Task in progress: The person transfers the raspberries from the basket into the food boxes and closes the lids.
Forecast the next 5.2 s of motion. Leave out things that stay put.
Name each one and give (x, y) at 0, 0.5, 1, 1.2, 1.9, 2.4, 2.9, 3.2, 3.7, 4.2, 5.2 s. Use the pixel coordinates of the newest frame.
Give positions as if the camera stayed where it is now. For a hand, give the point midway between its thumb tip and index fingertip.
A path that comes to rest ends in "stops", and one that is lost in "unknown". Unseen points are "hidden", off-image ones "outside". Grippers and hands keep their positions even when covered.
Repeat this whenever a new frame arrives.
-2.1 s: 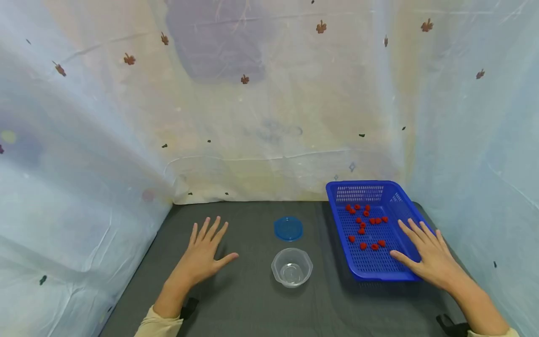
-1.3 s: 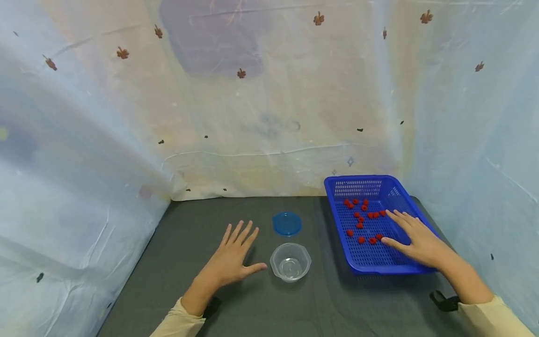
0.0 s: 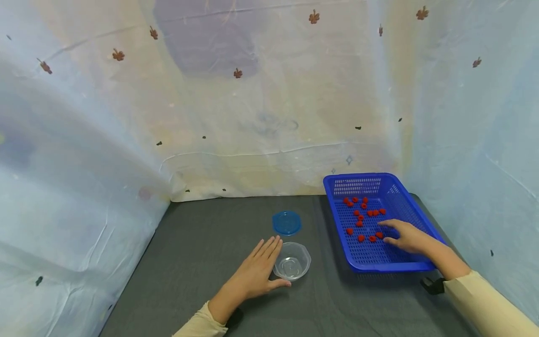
red raspberry: (379, 235) (379, 235) (380, 237) (378, 237) (380, 235) (367, 223) (343, 227) (329, 234) (311, 243) (299, 249) (297, 269)
right hand: (380, 235) (378, 239) (378, 242) (377, 243) (378, 239) (363, 228) (341, 230) (326, 238) (307, 247) (295, 253) (311, 239)

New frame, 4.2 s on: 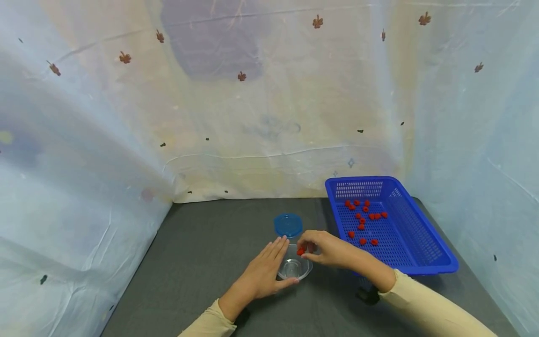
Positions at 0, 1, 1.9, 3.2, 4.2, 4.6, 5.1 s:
red raspberry: (301, 251) (299, 272) stops
red raspberry: (374, 242) (374, 242) (374, 242) (374, 242) (375, 241) (374, 234) (368, 227)
right hand: (297, 255) (313, 241) (353, 224) (373, 241) (372, 245) (370, 238) (365, 232)

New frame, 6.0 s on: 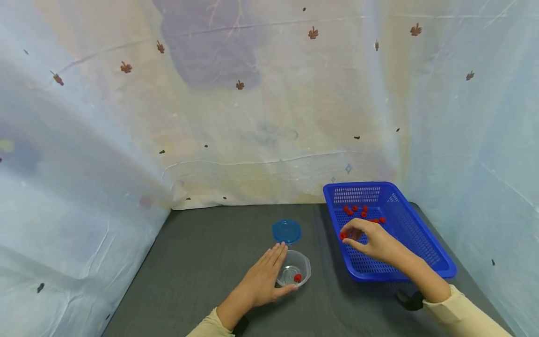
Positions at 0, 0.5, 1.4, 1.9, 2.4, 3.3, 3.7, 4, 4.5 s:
red raspberry: (344, 236) (327, 246) (302, 262) (293, 279) stops
right hand: (341, 241) (325, 251) (299, 266) (298, 263) (315, 250) (346, 233) (352, 236) (355, 239) (357, 245)

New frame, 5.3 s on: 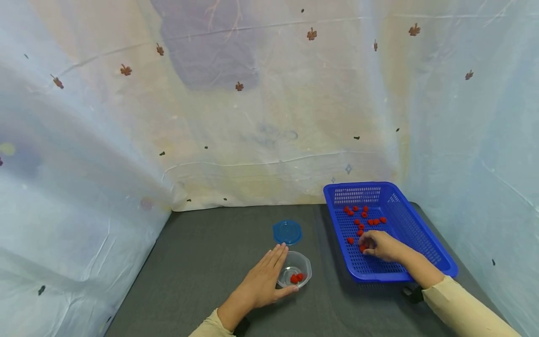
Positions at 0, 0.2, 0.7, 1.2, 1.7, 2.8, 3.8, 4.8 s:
red raspberry: (362, 247) (363, 249) (362, 249) (358, 242) (354, 235) (330, 240) (305, 254) (291, 268)
right hand: (359, 252) (360, 253) (360, 253) (355, 246) (351, 239) (327, 243) (302, 259) (303, 256)

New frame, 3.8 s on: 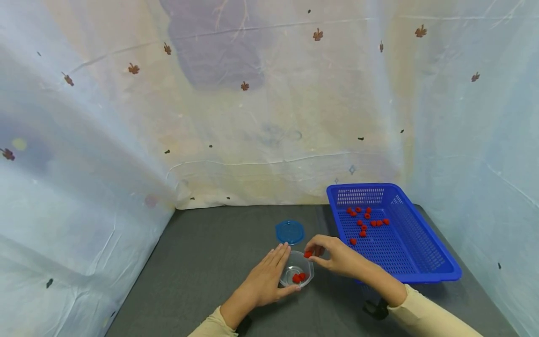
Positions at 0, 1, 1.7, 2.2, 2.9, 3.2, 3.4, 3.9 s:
red raspberry: (307, 254) (294, 267) stops
right hand: (305, 259) (306, 256) (327, 240) (343, 230) (351, 233) (352, 234) (352, 237) (351, 242)

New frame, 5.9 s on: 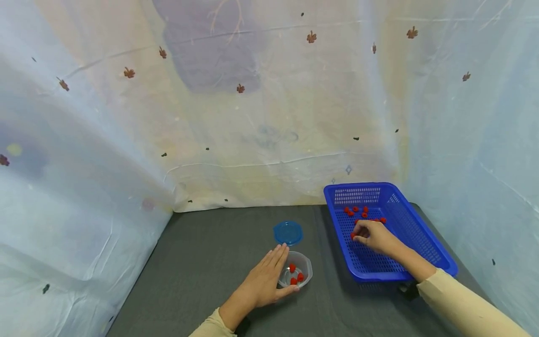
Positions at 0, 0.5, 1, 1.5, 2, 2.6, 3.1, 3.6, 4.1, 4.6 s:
red raspberry: (355, 237) (354, 231) (346, 230) (333, 237) (317, 247) (303, 258) (298, 271) stops
right hand: (351, 240) (351, 235) (346, 235) (331, 240) (315, 251) (300, 262) (298, 263) (314, 243) (337, 216) (352, 212)

